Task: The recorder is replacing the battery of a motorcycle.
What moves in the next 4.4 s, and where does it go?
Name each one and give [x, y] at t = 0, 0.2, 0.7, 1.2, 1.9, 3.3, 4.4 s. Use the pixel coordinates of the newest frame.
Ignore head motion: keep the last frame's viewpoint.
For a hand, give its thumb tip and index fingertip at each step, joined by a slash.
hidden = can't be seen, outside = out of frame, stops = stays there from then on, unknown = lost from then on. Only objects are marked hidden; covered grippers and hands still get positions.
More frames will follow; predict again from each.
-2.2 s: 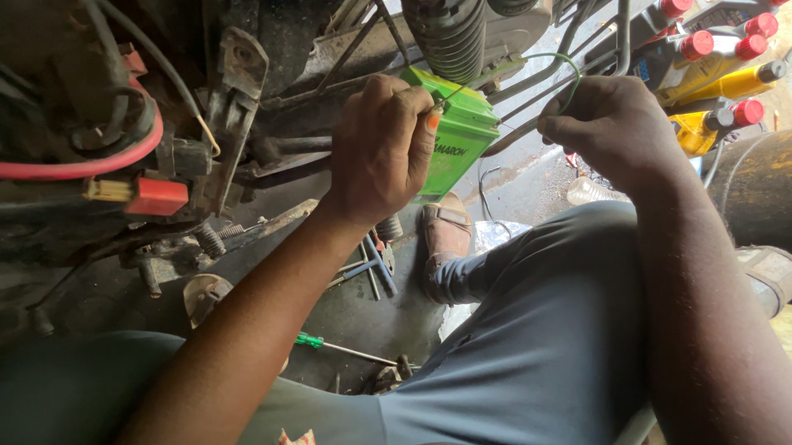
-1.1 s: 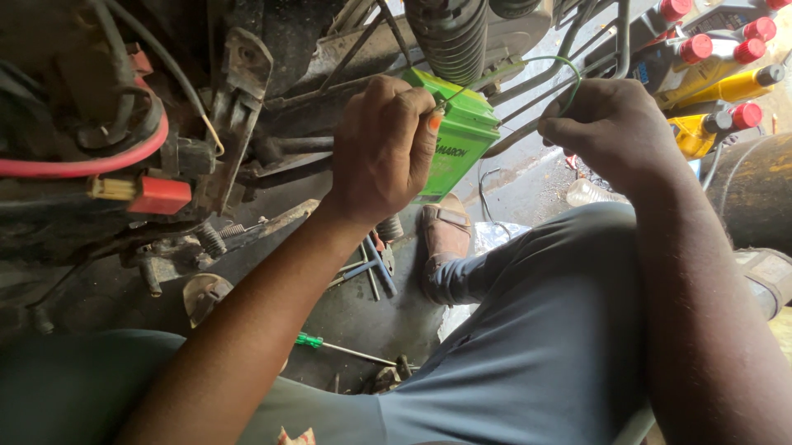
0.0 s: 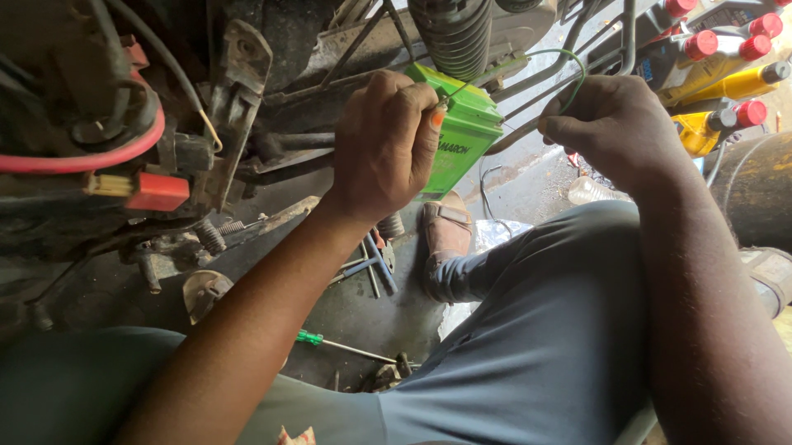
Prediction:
thin green wire: [530, 53] [530, 55] [528, 58] [526, 58] [527, 55] [527, 80] [523, 78]
left hand: [442, 112]/[433, 96] [443, 112]/[433, 97] [442, 112]/[432, 99] [441, 113]/[432, 99] [440, 114]/[429, 99] [443, 130]/[434, 115] [444, 128]/[436, 112]
right hand: [549, 125]/[549, 124] [548, 124]/[550, 123] [548, 123]/[551, 123] [545, 127]/[546, 125] [547, 124]/[547, 124] [541, 141]/[548, 142] [541, 143]/[544, 143]

